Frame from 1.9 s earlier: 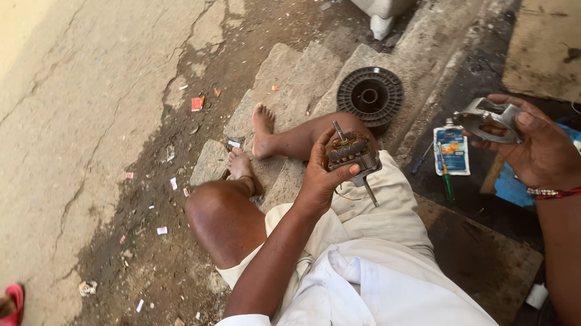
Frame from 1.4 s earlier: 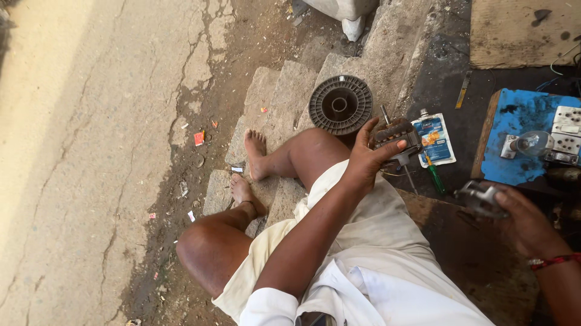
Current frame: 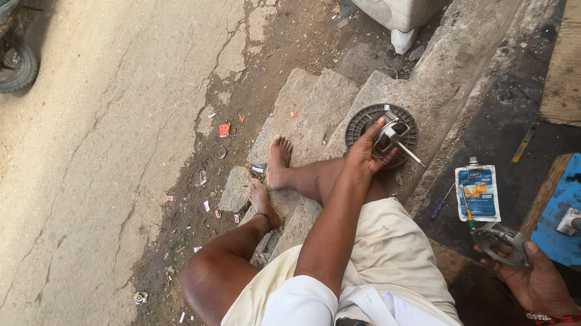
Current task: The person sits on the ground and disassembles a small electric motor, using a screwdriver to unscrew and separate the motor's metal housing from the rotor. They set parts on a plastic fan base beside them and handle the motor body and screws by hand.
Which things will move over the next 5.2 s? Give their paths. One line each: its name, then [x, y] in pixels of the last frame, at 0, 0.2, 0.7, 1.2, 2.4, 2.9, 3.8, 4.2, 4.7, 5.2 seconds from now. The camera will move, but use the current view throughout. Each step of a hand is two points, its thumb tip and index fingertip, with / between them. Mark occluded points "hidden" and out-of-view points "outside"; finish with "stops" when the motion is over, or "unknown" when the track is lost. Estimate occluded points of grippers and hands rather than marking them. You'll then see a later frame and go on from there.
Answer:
grey metal motor end housing: [501, 245] [498, 242] [507, 241] [511, 239] [513, 234] [484, 232] [412, 226] [409, 223] [351, 207] [342, 210]
left hand: [380, 120]/[384, 127] [371, 113]/[373, 119] [387, 124]/[383, 125] [394, 118]/[380, 126] [378, 106]/[357, 116] [342, 181]/[351, 173] [398, 252]/[399, 194] [398, 248]/[398, 195] [339, 221]/[354, 186] [314, 203]/[351, 191]
right hand: [526, 238]/[498, 232] [522, 235]/[494, 229] [532, 237]/[502, 228] [538, 235]/[505, 225] [545, 235]/[509, 222] unknown

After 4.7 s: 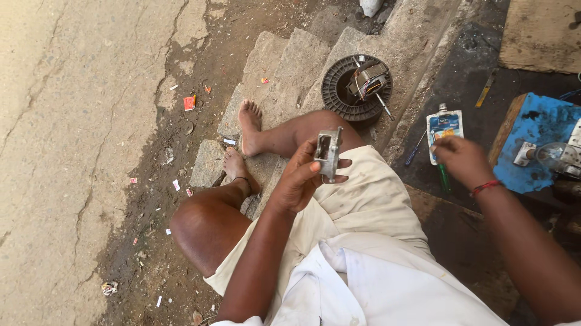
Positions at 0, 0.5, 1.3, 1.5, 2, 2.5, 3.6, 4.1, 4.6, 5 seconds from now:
grey metal motor end housing: [328, 153] [319, 159] [312, 155] [311, 155] [307, 158] [313, 161] [315, 154] stops
thin blue-handled screwdriver: [416, 149] [417, 146] [360, 160] [355, 160] [442, 157] [431, 162] stops
green and yellow screwdriver: [440, 164] [440, 164] [440, 164] [440, 164] [440, 164] [444, 159] [347, 170] [345, 170] [348, 169] [350, 171]
left hand: [317, 165]/[330, 135] [291, 153]/[326, 141] [289, 154]/[310, 136] [287, 154]/[309, 137] [282, 158]/[305, 142] [288, 160]/[311, 145] [291, 153]/[313, 138] [293, 153]/[312, 137] [293, 154]/[310, 135] [301, 163]/[314, 135]
right hand: [433, 145]/[435, 141] [412, 157]/[423, 160] [384, 166]/[381, 153] [379, 167]/[375, 153] [448, 162]/[451, 155] [445, 172]/[457, 172] [381, 176]/[378, 162] [379, 176]/[377, 161] [376, 172]/[372, 167] [382, 169]/[376, 168]

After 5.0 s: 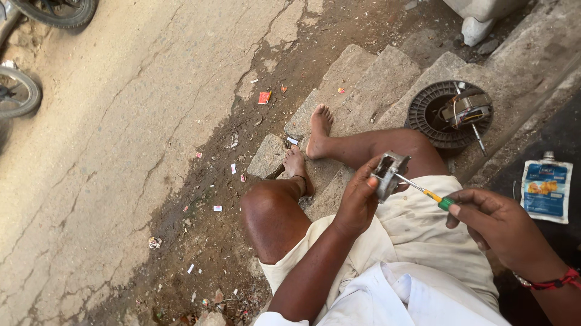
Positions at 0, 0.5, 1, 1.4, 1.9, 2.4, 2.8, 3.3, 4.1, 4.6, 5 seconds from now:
grey metal motor end housing: [389, 175] [439, 186] [436, 192] [431, 193] [419, 178] [431, 194] [430, 192] [422, 181] [411, 185] [409, 184] [405, 178]
green and yellow screwdriver: [437, 198] [511, 201] [517, 200] [516, 201] [499, 194] [504, 205] [498, 203] [491, 196] [505, 200] [491, 199] [492, 194]
left hand: [374, 179]/[391, 155] [438, 215]/[422, 155] [439, 225]/[423, 160] [435, 224]/[419, 161] [421, 208]/[413, 153] [432, 228]/[420, 164] [431, 225]/[418, 161] [428, 211]/[407, 151] [417, 219]/[398, 159] [418, 217]/[398, 157] [415, 210]/[395, 154]
right hand: [457, 209]/[449, 206] [533, 211]/[523, 195] [533, 217]/[532, 204] [525, 213]/[526, 205] [507, 212]/[517, 195] [508, 217]/[494, 214] [488, 214]/[489, 199] [471, 195]/[491, 192] [523, 204]/[514, 199] [489, 206]/[499, 195] [481, 202]/[494, 190]

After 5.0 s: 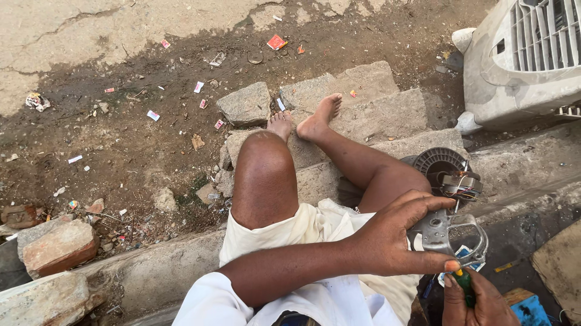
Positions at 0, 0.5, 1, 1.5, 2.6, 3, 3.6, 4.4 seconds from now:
grey metal motor end housing: [451, 235] [442, 213] [425, 197] [377, 180] [403, 224] [442, 241] [442, 232] [440, 236]
green and yellow screwdriver: [458, 271] [460, 249] [444, 235] [407, 219] [400, 249] [454, 265] [459, 261] [449, 256]
left hand: [453, 272]/[447, 206] [453, 245]/[430, 188] [432, 216]/[414, 178] [367, 166]/[383, 169] [395, 247]/[410, 195] [429, 276]/[437, 208] [441, 271]/[440, 198] [438, 275]/[443, 201]
right hand: [450, 273]/[460, 267] [453, 257]/[474, 250] [436, 248]/[460, 234] [410, 246]/[431, 225] [409, 266]/[404, 259] [460, 286]/[463, 268] [454, 269]/[475, 259] [458, 269]/[445, 256]

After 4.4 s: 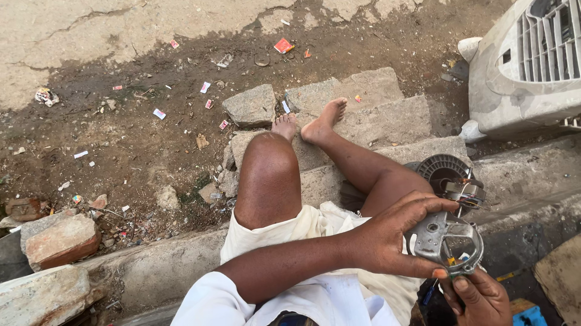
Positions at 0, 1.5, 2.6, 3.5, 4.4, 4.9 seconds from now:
grey metal motor end housing: [446, 241] [445, 223] [431, 216] [441, 228] [384, 183] [380, 187]
green and yellow screwdriver: [452, 264] [456, 263] [443, 259] [454, 270] [408, 234] [392, 227]
left hand: [443, 280]/[449, 207] [447, 260]/[437, 189] [434, 251]/[421, 183] [444, 269]/[432, 193] [361, 163]/[398, 168] [360, 168]/[393, 175]
right hand: [461, 277]/[447, 263] [447, 248]/[453, 256] [446, 252]/[439, 242] [441, 260]/[449, 251] [413, 259]/[422, 241] [398, 249]/[409, 232]

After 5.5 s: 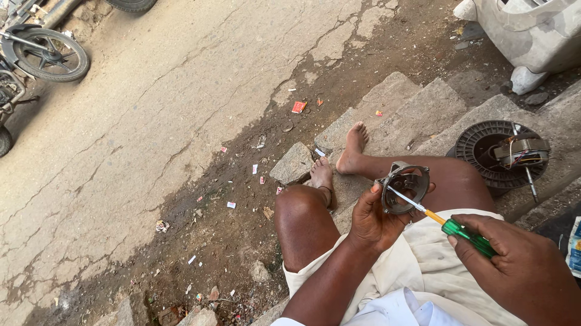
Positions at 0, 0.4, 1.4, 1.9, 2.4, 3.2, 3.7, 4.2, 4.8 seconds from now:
grey metal motor end housing: [404, 188] [402, 188] [406, 190] [405, 189] [427, 192] [455, 199] [449, 186] [431, 170] [447, 186]
green and yellow screwdriver: [440, 221] [434, 223] [438, 214] [435, 210] [497, 226] outside [568, 215] [527, 188] [552, 209]
left hand: [375, 184]/[412, 170] [376, 187]/[402, 170] [377, 181]/[411, 171] [378, 180]/[411, 170] [419, 211]/[429, 177] [470, 230]/[452, 174] [461, 213]/[448, 163] [440, 184]/[433, 158] [462, 211]/[443, 166]
right hand: [458, 245]/[461, 220] [450, 253]/[455, 227] [457, 243]/[453, 217] [447, 231]/[458, 219] [521, 233]/[513, 223] outside [574, 229]/outside [540, 204]/[544, 176] [569, 221]/[551, 218]

